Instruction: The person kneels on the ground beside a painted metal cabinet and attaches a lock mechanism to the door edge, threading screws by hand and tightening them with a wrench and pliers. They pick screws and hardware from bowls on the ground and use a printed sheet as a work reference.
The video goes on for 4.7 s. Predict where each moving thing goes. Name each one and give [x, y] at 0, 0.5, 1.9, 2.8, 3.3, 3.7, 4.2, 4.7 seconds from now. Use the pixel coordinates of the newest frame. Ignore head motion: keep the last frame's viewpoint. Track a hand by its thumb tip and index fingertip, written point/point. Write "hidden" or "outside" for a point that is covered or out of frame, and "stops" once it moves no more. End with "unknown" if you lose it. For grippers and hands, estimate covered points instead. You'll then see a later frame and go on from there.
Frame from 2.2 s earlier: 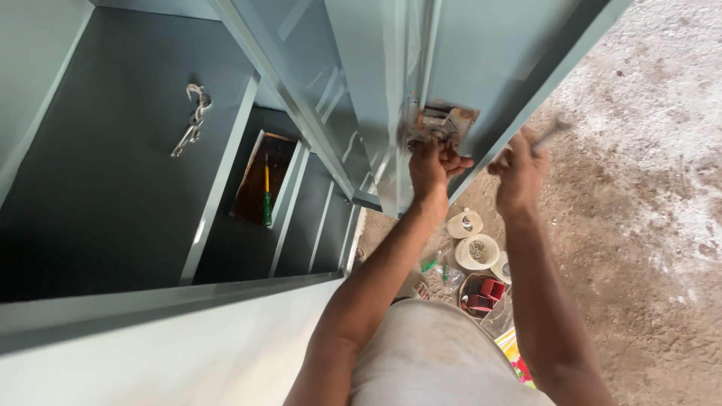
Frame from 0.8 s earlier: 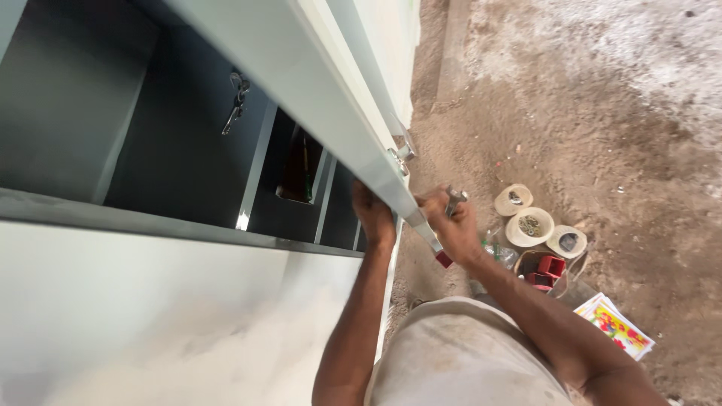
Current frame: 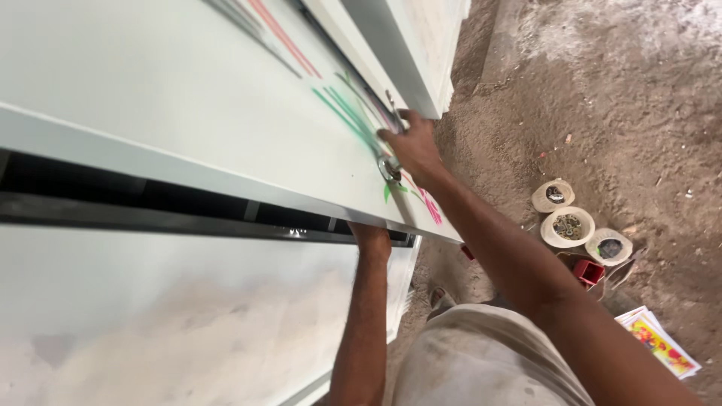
painted metal cabinet door: [282, 118] [290, 141] [426, 92] [444, 84] stops
steel open-ended wrench: [396, 113] [400, 103] hidden hidden [480, 161] [453, 186] [474, 183] [433, 218]
left hand: [375, 197]/[359, 184] [381, 195]/[365, 182] [431, 138]/[434, 132] [418, 107]/[428, 122] [407, 136]/[423, 145] [412, 172]/[425, 183] [401, 180]/[414, 190] [406, 179]/[418, 190]
right hand: [389, 123]/[402, 116] [394, 139]/[394, 109] [440, 71]/[436, 63] [597, 165]/[618, 135] [500, 192]/[480, 162] [486, 180]/[439, 178] [487, 196]/[451, 192] [476, 199]/[430, 204]

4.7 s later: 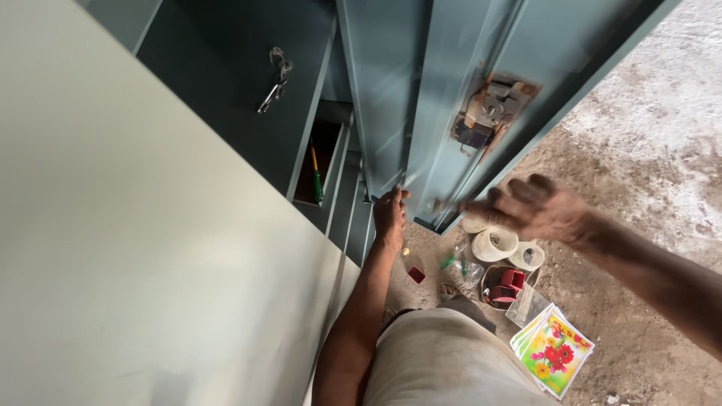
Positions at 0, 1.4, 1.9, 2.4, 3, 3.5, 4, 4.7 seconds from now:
steel open-ended wrench: [465, 208] [449, 200] hidden hidden [440, 371] [435, 393] outside hidden
left hand: [399, 187]/[409, 198] [401, 193]/[416, 197] [451, 163]/[449, 168] [459, 129]/[455, 132] [458, 348]/[456, 359] [437, 399]/outside [437, 391]/outside [483, 289]/[468, 265]
right hand: [500, 189]/[470, 191] [485, 205]/[458, 193] [604, 104]/[585, 102] unknown

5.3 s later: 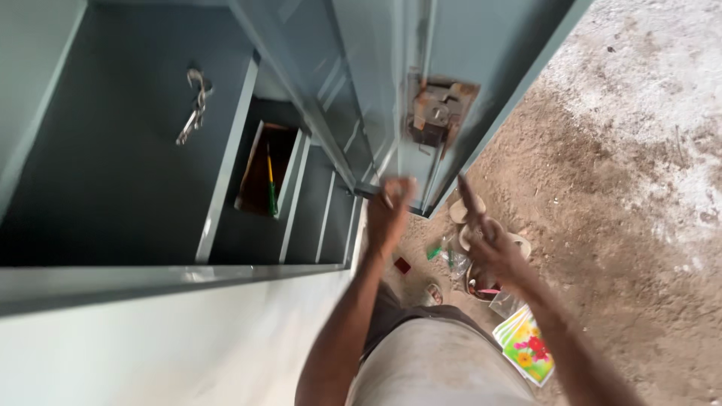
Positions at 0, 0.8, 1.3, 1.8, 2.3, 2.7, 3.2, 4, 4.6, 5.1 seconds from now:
painted metal cabinet door: [417, 79] [407, 70] [402, 81] [395, 81] [367, 118] stops
worn steel pliers: [473, 209] [490, 174] [452, 217] [474, 306] [468, 291] [478, 250] [467, 208] [496, 154] [513, 237] [492, 165]
chrome lever door handle: hidden hidden hidden hidden hidden hidden [434, 83] [434, 83] [441, 101] [513, 63]
left hand: [415, 187]/[410, 186] [438, 70]/[424, 71] [432, 74]/[419, 76] [365, 126]/[356, 132] [446, 285]/[443, 291] [489, 263]/[487, 271] [477, 207]/[476, 215] [499, 149]/[502, 151] [530, 231]/[525, 232] [511, 165]/[508, 166]
right hand: [469, 237]/[467, 224] [482, 188]/[482, 183] [475, 226]/[477, 210] [470, 324]/[479, 316] [463, 317]/[473, 302] [482, 306]/[487, 282] [502, 217]/[495, 212] [462, 105]/[459, 96] [438, 105]/[438, 102] [516, 90]/[524, 63]

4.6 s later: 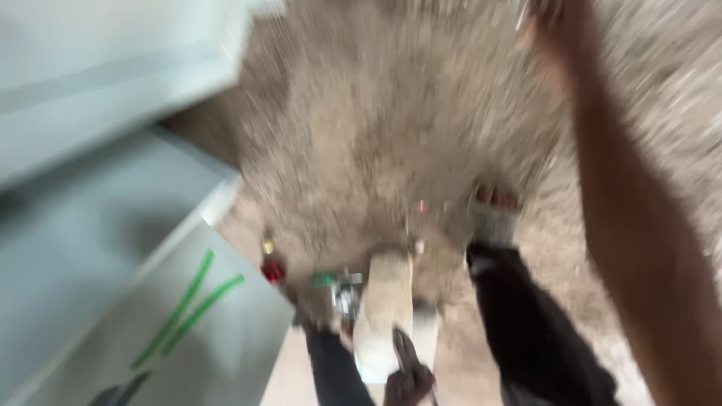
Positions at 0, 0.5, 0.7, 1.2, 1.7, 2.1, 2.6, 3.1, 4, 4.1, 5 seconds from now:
worn steel pliers: [411, 363] outside outside hidden hidden hidden hidden hidden outside outside outside
chrome lever door handle: [528, 14] outside hidden hidden hidden hidden hidden hidden hidden hidden hidden
left hand: [435, 380]/[432, 369] outside outside unknown
right hand: [514, 7]/outside outside unknown

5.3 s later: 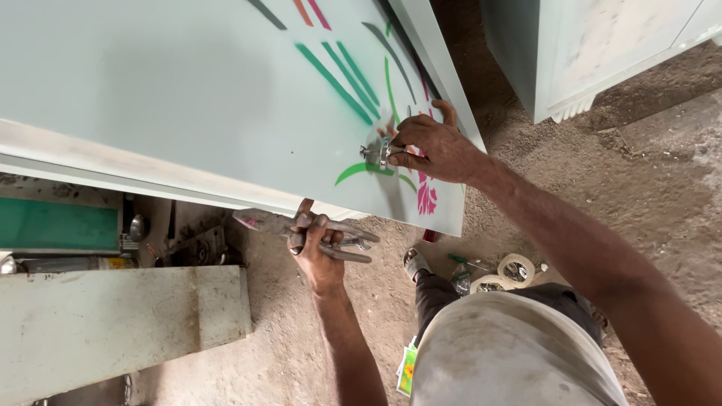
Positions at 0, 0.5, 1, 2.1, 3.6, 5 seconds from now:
painted metal cabinet door: [276, 101] [266, 124] [294, 128] [319, 102] [368, 106] [368, 106]
steel open-ended wrench: [347, 241] [370, 242] [386, 243] hidden hidden [281, 245]
worn steel pliers: [300, 229] [325, 226] [355, 212] [364, 204] [356, 210] [301, 209]
chrome lever door handle: [387, 151] [390, 149] [392, 140] [403, 125] hidden hidden
left hand: [322, 220]/[314, 208] [349, 219]/[341, 213] [377, 214]/[373, 207] [390, 213]/[381, 199] [360, 220]/[370, 216] [300, 203]/[308, 211]
right hand: [392, 166]/[398, 153] [398, 162]/[404, 148] [406, 157]/[401, 141] [438, 79]/[438, 29] [322, 257]/[362, 214] [314, 233]/[321, 218]

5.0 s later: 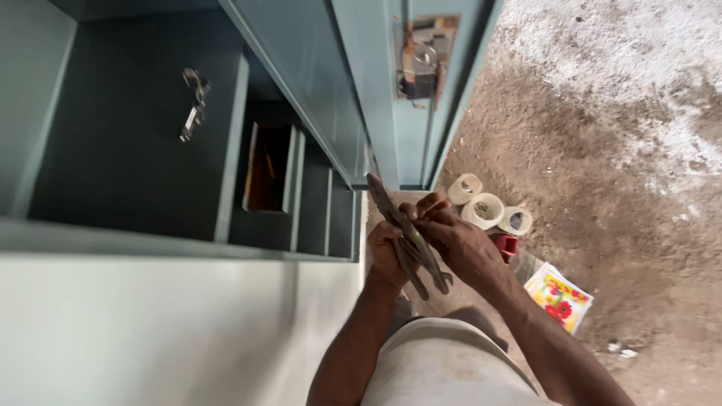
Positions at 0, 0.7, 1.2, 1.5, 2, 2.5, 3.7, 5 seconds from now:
steel open-ended wrench: [438, 274] hidden hidden hidden hidden hidden [372, 272] hidden
worn steel pliers: [404, 231] [384, 184] [363, 174] [367, 169] [376, 167] [422, 198] [404, 274] [412, 282]
small metal nut: hidden [444, 116] [431, 78] [434, 77] [432, 75] hidden hidden hidden
left hand: [397, 231]/[412, 220] [379, 185]/[391, 169] [359, 172]/[368, 156] [362, 171]/[375, 155] [371, 170]/[388, 153] [421, 196]/[438, 193] [402, 280]/[399, 272] [420, 292]/[420, 285]
right hand: [429, 240]/[416, 225] [446, 122]/[445, 112] [433, 84]/[437, 79] [433, 82]/[444, 79] [428, 89]/[445, 73] [448, 207]/[436, 205] [478, 263]/[479, 262] [452, 207]/[453, 208]

